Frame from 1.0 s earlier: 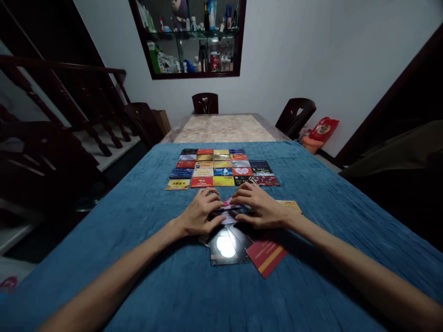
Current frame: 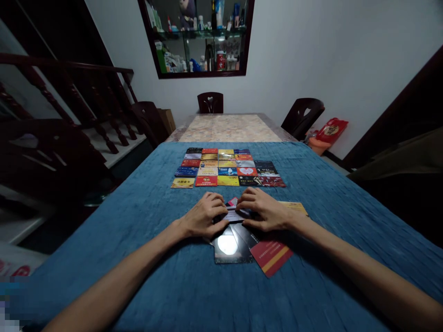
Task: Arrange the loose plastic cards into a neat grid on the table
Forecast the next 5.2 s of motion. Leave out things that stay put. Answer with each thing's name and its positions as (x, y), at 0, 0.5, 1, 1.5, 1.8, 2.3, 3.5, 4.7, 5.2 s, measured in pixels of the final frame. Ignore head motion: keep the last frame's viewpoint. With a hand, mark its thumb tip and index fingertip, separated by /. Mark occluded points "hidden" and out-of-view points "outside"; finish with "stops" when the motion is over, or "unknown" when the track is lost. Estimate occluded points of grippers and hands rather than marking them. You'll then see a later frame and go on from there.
lavender card: (235, 215) (234, 206) (233, 199) (231, 194) (227, 195) (226, 200) (224, 195) (221, 194) (212, 180)
left hand: (227, 220)/(230, 217) (223, 204)/(226, 207) (220, 202)/(225, 203) (220, 202)/(225, 204) (211, 196)/(220, 192) (220, 200)/(224, 199) (210, 199)/(217, 189) (213, 203)/(218, 187) (203, 189)/(210, 173)
right hand: (242, 222)/(237, 216) (240, 207)/(236, 208) (243, 200)/(242, 204) (237, 192)/(233, 192) (228, 194)/(228, 193) (225, 200)/(226, 199) (232, 200)/(226, 187) (231, 201)/(226, 186) (222, 189)/(218, 175)

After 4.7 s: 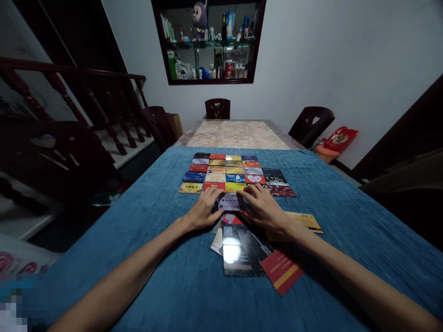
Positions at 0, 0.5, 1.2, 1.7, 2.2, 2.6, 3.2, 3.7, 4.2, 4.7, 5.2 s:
lavender card: (230, 201) (221, 186) (203, 163) stops
black card with white text: (256, 246) (256, 246) (256, 246) (256, 246) (256, 246) (256, 246) (256, 246) (256, 246) (256, 246) (259, 241) (244, 229)
dark red card with gold stripe: (282, 271) (282, 271) (282, 271) (282, 271) (282, 271) (282, 271) (282, 271) (282, 271) (282, 271) (282, 271) (277, 254)
left hand: (221, 210)/(227, 194) (211, 195)/(218, 179) (195, 170)/(200, 162) (194, 165)/(196, 159) (195, 165)/(197, 162) (196, 164)/(197, 163) (195, 161)/(196, 162) (203, 174)/(204, 177) (227, 200)/(229, 204) (248, 248)/(256, 242) (234, 234)/(238, 229)
right hand: (240, 209)/(235, 193) (231, 196)/(227, 182) (212, 170)/(209, 162) (208, 164)/(208, 161) (208, 165)/(209, 163) (208, 165)/(208, 164) (211, 163)/(209, 162) (222, 169)/(221, 173) (239, 190)/(238, 193) (254, 211)/(251, 214) (250, 225)/(247, 221)

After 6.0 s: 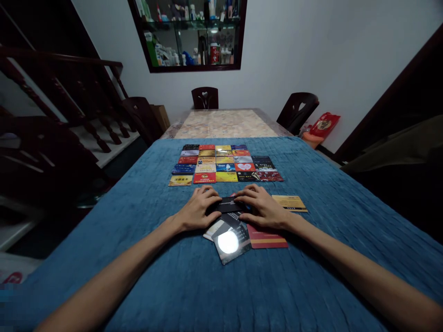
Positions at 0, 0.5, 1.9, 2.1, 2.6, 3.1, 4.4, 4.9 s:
black card with white text: (230, 205) (231, 203) (229, 194) (228, 194) (227, 195) (227, 194) (208, 170) (192, 146)
left hand: (220, 213)/(224, 203) (219, 207)/(223, 204) (213, 200)/(222, 190) (213, 200)/(221, 190) (212, 199)/(219, 187) (212, 198)/(217, 186) (194, 177)/(201, 159) (182, 152)/(188, 141)
right hand: (238, 217)/(232, 203) (241, 206)/(233, 202) (240, 196)/(234, 190) (241, 199)/(234, 189) (238, 202)/(232, 190) (237, 200)/(233, 186) (218, 176)/(212, 161) (201, 151)/(197, 140)

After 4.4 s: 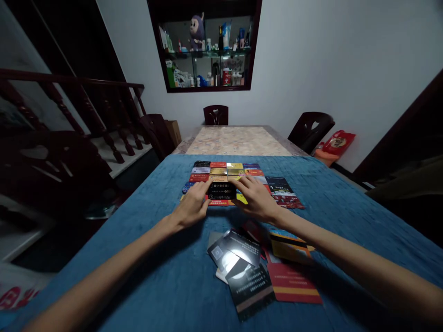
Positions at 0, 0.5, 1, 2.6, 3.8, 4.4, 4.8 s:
black card with white text: (221, 191) (205, 163) (202, 160) (201, 163) stops
left hand: (207, 199)/(216, 180) (195, 170)/(201, 158) (196, 166)/(201, 160) (194, 167)/(200, 163) (193, 166)/(200, 162) (197, 165)/(199, 168) (207, 179)/(209, 183)
right hand: (233, 198)/(227, 182) (215, 169)/(211, 158) (210, 165)/(207, 158) (209, 167)/(206, 164) (211, 166)/(207, 163) (210, 163)/(213, 164) (217, 176)/(219, 178)

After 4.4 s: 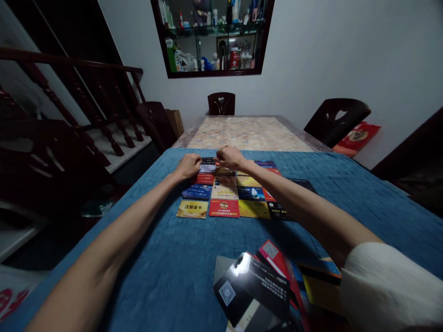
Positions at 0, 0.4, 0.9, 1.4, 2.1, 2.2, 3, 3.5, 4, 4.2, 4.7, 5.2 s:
yellow card with black stripe: (322, 289) (322, 289) (322, 289) (322, 289) (324, 290) (322, 289) (329, 281) (316, 264) (318, 261) (322, 262) (330, 264) (337, 281)
left hand: (199, 162)/(202, 165) (212, 181)/(214, 185) (232, 220)/(237, 224) (283, 265)/(286, 268) (320, 306)/(314, 293) (317, 304)/(311, 289) (314, 281)/(313, 277) (293, 262)/(306, 262) (291, 259)/(302, 258) (292, 260)/(302, 261) (298, 268)/(305, 272) (322, 288)/(328, 274)
right hand: (215, 159)/(218, 161) (225, 177)/(226, 179) (256, 214)/(262, 221) (314, 260)/(328, 273) (332, 296)/(315, 279) (334, 299)/(312, 278) (343, 282)/(332, 283) (337, 274)/(327, 270) (343, 273)/(341, 275) (349, 274)/(347, 276) (360, 274)/(354, 273) (362, 284)/(350, 273)

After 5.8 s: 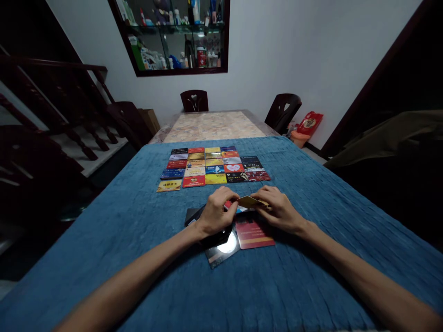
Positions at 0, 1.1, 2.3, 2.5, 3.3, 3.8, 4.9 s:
yellow card with black stripe: (249, 202) (243, 196) (232, 191) (223, 182) (216, 179) stops
left hand: (236, 201)/(240, 204) (230, 200)/(236, 188) (221, 198)/(229, 183) (214, 190)/(218, 177) (208, 184)/(209, 179) (208, 184)/(209, 180) (210, 182)/(211, 178)
right hand: (255, 205)/(248, 202) (253, 200)/(250, 190) (242, 199)/(237, 183) (231, 189)/(227, 178) (224, 183)/(222, 179) (224, 183)/(222, 179) (224, 176)/(222, 174)

